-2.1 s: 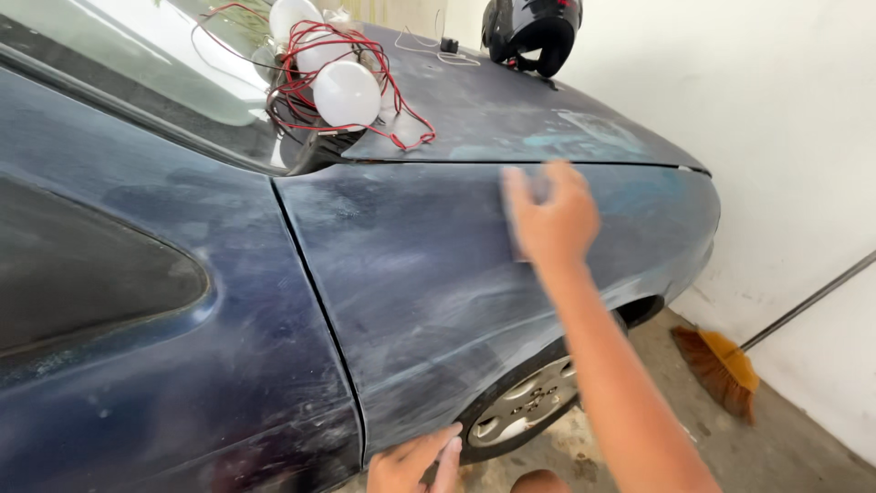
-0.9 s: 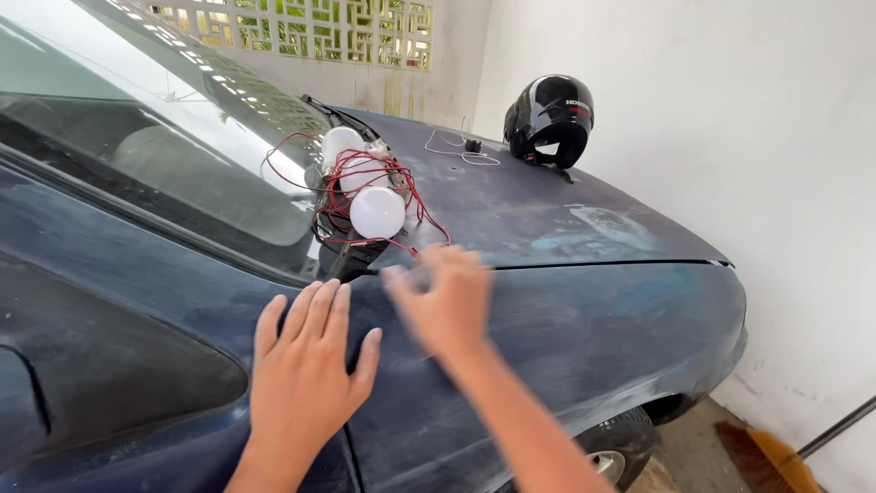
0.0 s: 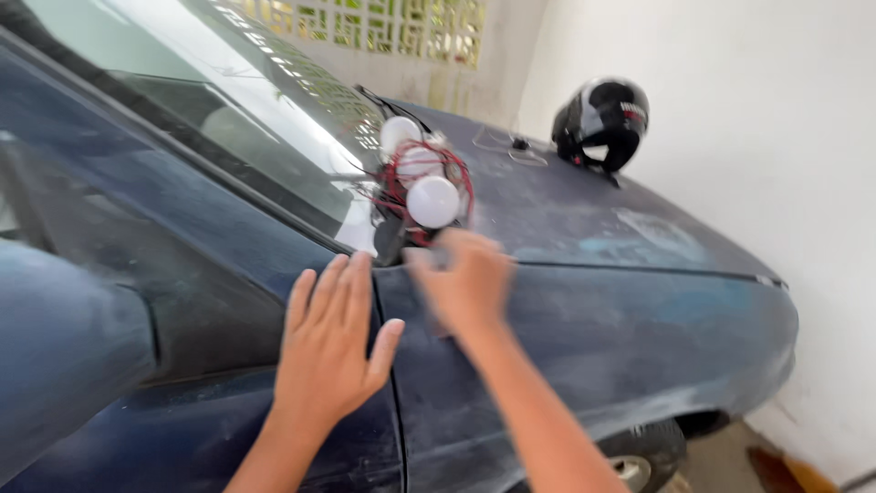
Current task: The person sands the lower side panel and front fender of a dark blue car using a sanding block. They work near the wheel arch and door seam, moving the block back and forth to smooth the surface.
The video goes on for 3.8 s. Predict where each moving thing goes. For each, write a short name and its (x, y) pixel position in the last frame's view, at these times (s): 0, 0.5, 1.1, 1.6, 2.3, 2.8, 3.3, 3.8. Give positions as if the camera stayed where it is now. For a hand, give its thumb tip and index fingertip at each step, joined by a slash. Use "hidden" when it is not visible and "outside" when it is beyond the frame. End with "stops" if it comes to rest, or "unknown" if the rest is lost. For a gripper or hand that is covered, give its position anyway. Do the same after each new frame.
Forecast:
gray sandpaper sanding block: (441, 285) (407, 294) (468, 293) (498, 283) (449, 282) (464, 287) (511, 297) (561, 323)
left hand: (399, 324)/(365, 258) (399, 323)/(359, 256) (411, 329)/(358, 256) (419, 333)/(363, 256) (413, 332)/(355, 252) stops
right hand: (423, 253)/(446, 251) (374, 257)/(405, 261) (443, 254)/(467, 263) (457, 250)/(485, 253) (409, 251)/(445, 251) (424, 253)/(455, 256) (482, 259)/(517, 275) (543, 283)/(572, 319)

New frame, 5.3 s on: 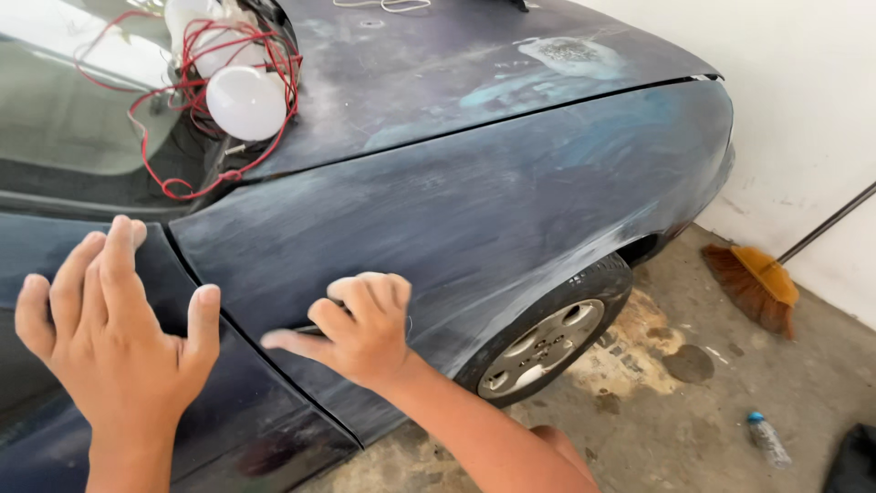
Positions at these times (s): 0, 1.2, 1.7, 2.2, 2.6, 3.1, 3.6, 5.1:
gray sandpaper sanding block: (342, 326) (435, 297) (340, 348) (343, 364) (426, 319) (418, 315) (354, 301) (602, 170)
left hand: (211, 285)/(129, 228) (216, 285)/(133, 227) (195, 289)/(122, 228) (199, 295)/(133, 227) (213, 291)/(138, 225) (212, 284)/(133, 229) (179, 300)/(106, 239) (367, 303)/(318, 232)
right hand: (273, 338)/(339, 316) (416, 297)/(452, 307) (291, 364)/(351, 346) (285, 383)/(342, 364) (407, 295)/(433, 309) (407, 291)/(429, 310) (331, 270)/(361, 291) (595, 128)/(595, 157)

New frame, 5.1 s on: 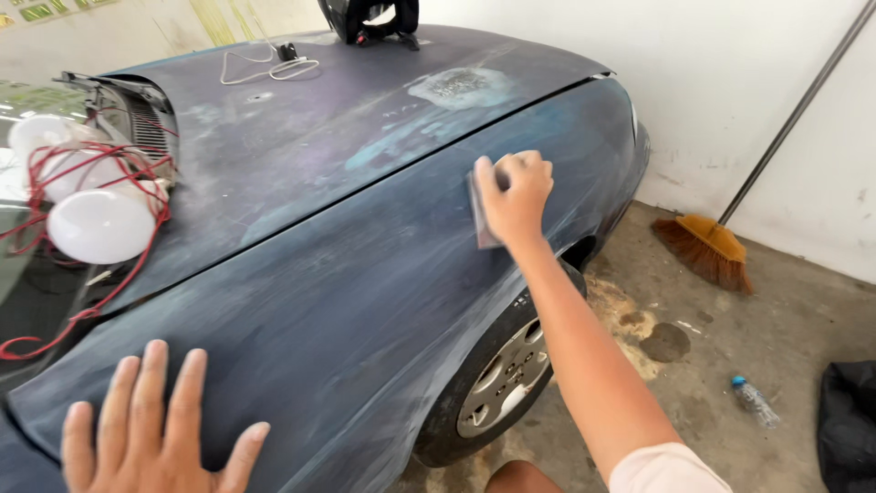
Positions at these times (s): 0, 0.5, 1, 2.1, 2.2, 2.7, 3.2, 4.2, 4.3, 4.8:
gray sandpaper sanding block: (487, 205) (546, 179) (553, 195) (444, 254) (369, 328) outside outside outside outside outside
right hand: (468, 168)/(479, 193) (536, 145)/(542, 171) (541, 162)/(554, 189) (427, 227)/(456, 249) (348, 303)/(383, 313) outside outside outside/(448, 488) outside/(436, 490) outside

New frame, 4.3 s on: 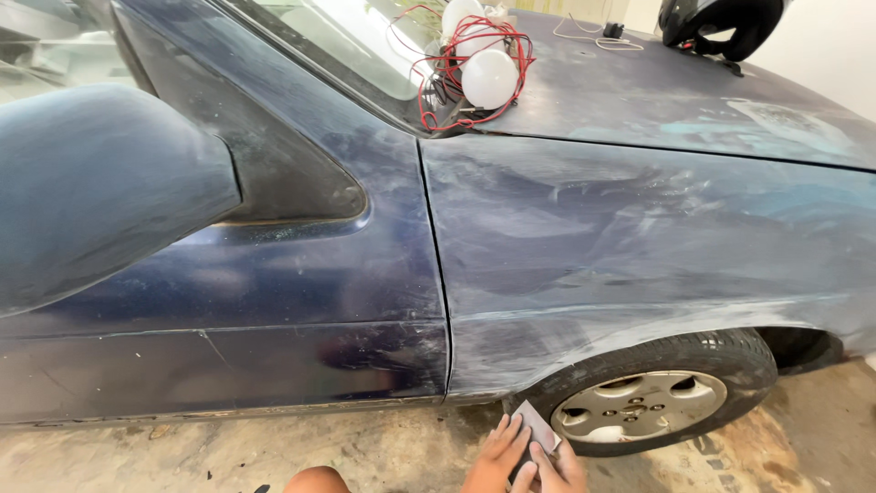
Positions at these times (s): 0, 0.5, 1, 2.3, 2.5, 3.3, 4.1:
gray sandpaper sanding block: (534, 431) (521, 439) (534, 442) (557, 332) (546, 327) (540, 325) (518, 338)
left hand: (534, 464)/(528, 424) (512, 459)/(524, 427) (525, 490)/(541, 460) outside outside (465, 454)/(468, 447) (470, 431)/(473, 427)
right hand: (537, 445)/(540, 431) (545, 441)/(544, 436) (542, 445)/(538, 436) (542, 329)/(573, 318) (543, 315)/(568, 314) (538, 309)/(545, 322) (528, 317)/(520, 328)

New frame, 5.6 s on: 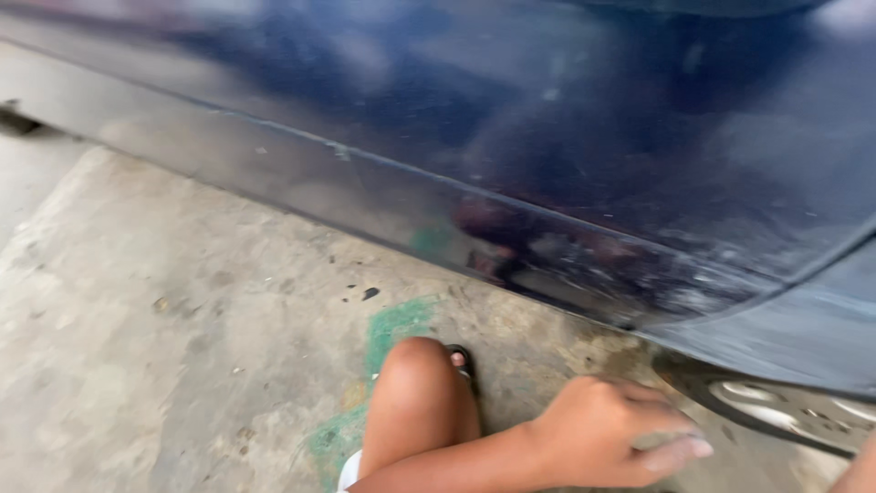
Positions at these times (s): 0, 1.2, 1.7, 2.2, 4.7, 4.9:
left hand: (702, 444)/(692, 436) (828, 461)/(785, 460) outside/(713, 468) (669, 429)/(656, 419) (787, 440)/(749, 420) (797, 457)/(764, 428)

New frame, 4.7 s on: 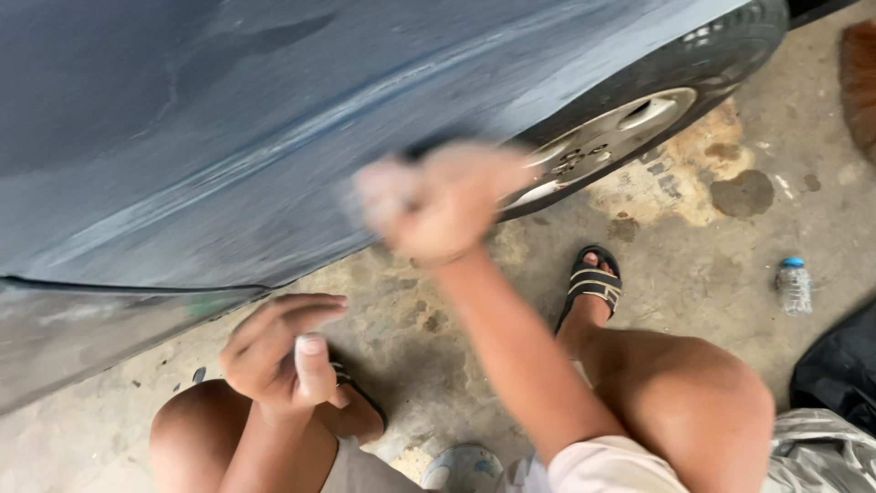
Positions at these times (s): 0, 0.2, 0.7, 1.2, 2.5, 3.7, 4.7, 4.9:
gray sandpaper sanding block: (397, 189) (439, 168) (381, 193) (681, 138) (417, 200) (309, 276) (426, 209) (343, 232)
left hand: (316, 336)/(343, 311) (318, 353)/(345, 314) (370, 357)/(393, 333) (462, 339)/(452, 322) (356, 242)/(465, 189) (294, 284)/(329, 245) (401, 226)/(474, 182) (329, 253)/(402, 208)
right hand: (380, 178)/(407, 189) (468, 134)/(457, 161) (410, 155)/(429, 173) (803, 107)/(792, 104) (649, 126)/(547, 146) (434, 172)/(472, 107) (696, 99)/(598, 31) (677, 99)/(580, 37)

